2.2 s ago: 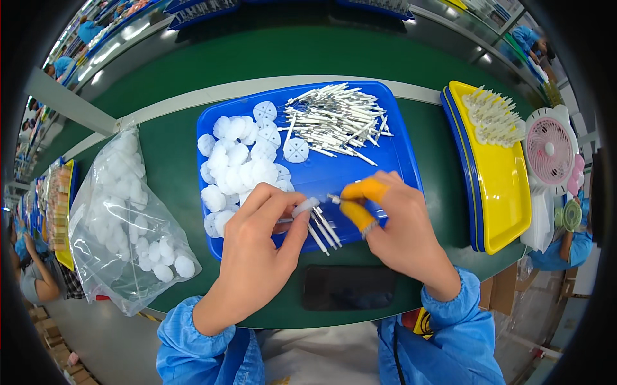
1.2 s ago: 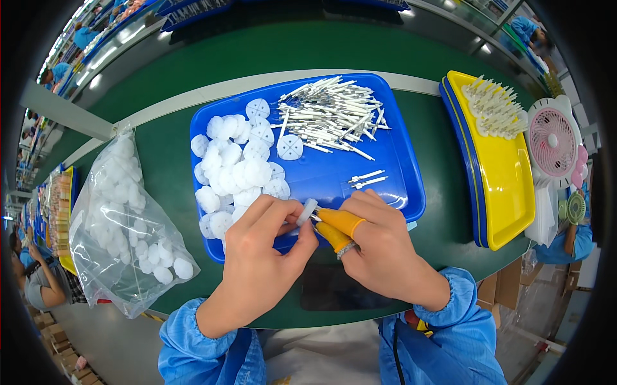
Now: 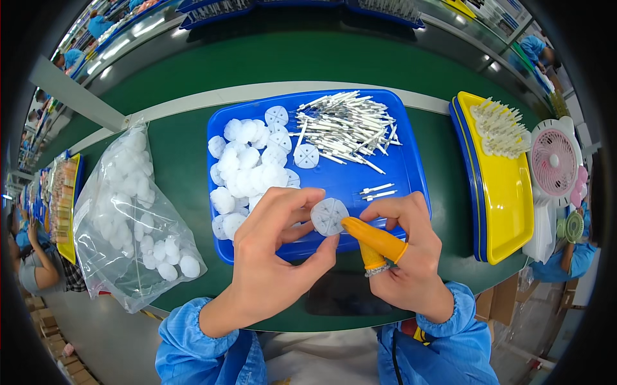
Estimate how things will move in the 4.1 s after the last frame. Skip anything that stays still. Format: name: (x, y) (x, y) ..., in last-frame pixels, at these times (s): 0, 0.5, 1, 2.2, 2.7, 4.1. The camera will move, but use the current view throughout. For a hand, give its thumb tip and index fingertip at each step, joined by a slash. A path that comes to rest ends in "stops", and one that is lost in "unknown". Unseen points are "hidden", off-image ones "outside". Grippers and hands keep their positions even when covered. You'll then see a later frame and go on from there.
white perforated plastic disc: (329, 217) (329, 218) (340, 226) (344, 232) (340, 229) (370, 239)
left hand: (326, 241)/(321, 196) (326, 243)/(323, 194) (330, 251)/(330, 200) (335, 256)/(337, 204) (332, 254)/(332, 200) (343, 263)/(342, 205)
right hand: (375, 256)/(352, 223) (375, 258)/(352, 226) (375, 253)/(355, 219) (376, 254)/(351, 224) (375, 262)/(353, 231) (371, 253)/(375, 228)

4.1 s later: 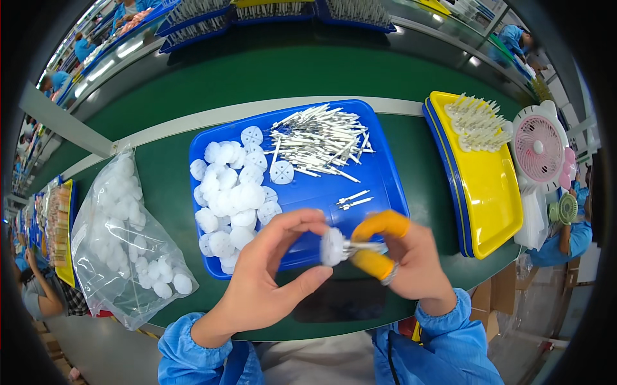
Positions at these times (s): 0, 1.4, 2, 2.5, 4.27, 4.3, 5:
white perforated plastic disc: (332, 247) hidden (499, 157) stops
white perforated plastic disc: hidden (266, 213) (277, 223) (289, 226) (294, 228) stops
white pin with metal tip: (358, 203) (358, 203) (337, 213) (310, 232) (312, 232) (312, 232) hidden
white pin with metal tip: (355, 196) (355, 196) (355, 196) (355, 196) (315, 229) (315, 229) hidden
left hand: (322, 271)/(316, 216) (265, 214)/(263, 205) (278, 225)/(274, 213) (289, 232)/(284, 220) (293, 239)/(288, 229) (293, 240)/(287, 231) (295, 241)/(292, 228)
right hand: (349, 260)/(351, 235) (516, 160)/(518, 146) (351, 223)/(346, 209) (334, 257)/(316, 229) (341, 248)/(321, 228) (340, 247)/(321, 227) (323, 251)/(306, 231)

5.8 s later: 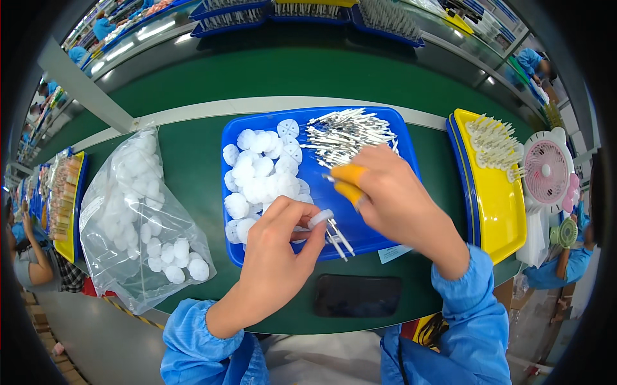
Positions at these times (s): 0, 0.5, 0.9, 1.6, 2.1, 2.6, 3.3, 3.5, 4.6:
white perforated plastic disc: (320, 218) (325, 223) (328, 224) (319, 215) (326, 223) (326, 224) (328, 224) (328, 226) (337, 222)
white pin with metal tip: (330, 178) (343, 225) (339, 230) hidden hidden hidden hidden hidden hidden
white pin with metal tip: hidden hidden hidden hidden (346, 226) (341, 231) (336, 230) (335, 232) hidden
left hand: (320, 226)/(320, 216) (326, 233)/(324, 218) (327, 237)/(323, 225) (318, 223)/(318, 211) (325, 234)/(320, 224) (326, 232)/(322, 223) (324, 235)/(320, 225) (322, 237)/(320, 230) (338, 244)/(332, 199)
right hand: (353, 195)/(336, 178) (369, 252)/(348, 224) (354, 259)/(341, 234) (377, 180)/(375, 175) (369, 250)/(351, 221) (366, 259)/(351, 233) (361, 258)/(345, 232) (355, 261)/(345, 238) (370, 261)/(350, 232)

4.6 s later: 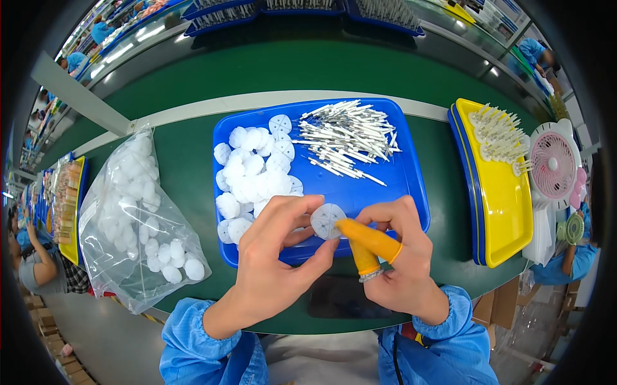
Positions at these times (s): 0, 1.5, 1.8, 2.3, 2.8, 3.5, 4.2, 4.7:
white perforated plastic disc: (328, 221) (334, 231) (336, 233) (332, 230) (331, 227) (335, 233) (383, 199) (393, 211)
left hand: (329, 244)/(322, 198) (333, 252)/(328, 203) (334, 252)/(329, 203) (333, 251)/(326, 201) (330, 249)/(325, 198) (332, 255)/(331, 204) (316, 227)/(310, 191) (290, 217)/(291, 192)
right hand: (364, 261)/(340, 232) (361, 259)/(335, 229) (365, 255)/(340, 224) (368, 258)/(342, 229) (364, 265)/(338, 237) (362, 254)/(333, 227) (377, 213)/(386, 189) (398, 217)/(404, 198)

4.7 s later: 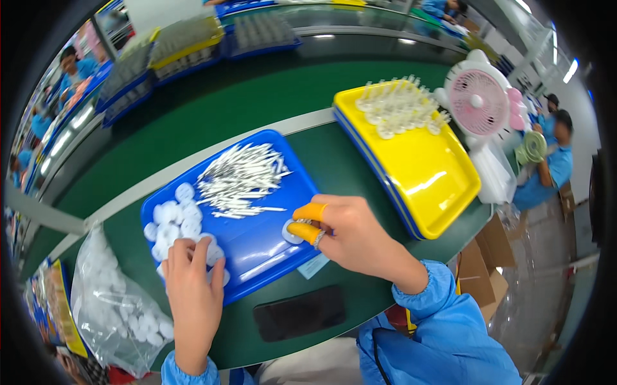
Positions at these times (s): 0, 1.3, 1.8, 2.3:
white perforated plastic disc: hidden (207, 254) (204, 247) (196, 244)
small bunch of white pins: hidden (239, 214) (260, 233) hidden
left hand: (217, 265)/(208, 245) (208, 257)/(205, 248) (205, 253)/(204, 244) (194, 248)/(187, 233)
right hand: (301, 235)/(299, 217) (258, 232)/(255, 220) (275, 236)/(271, 228) (233, 211)/(233, 207)

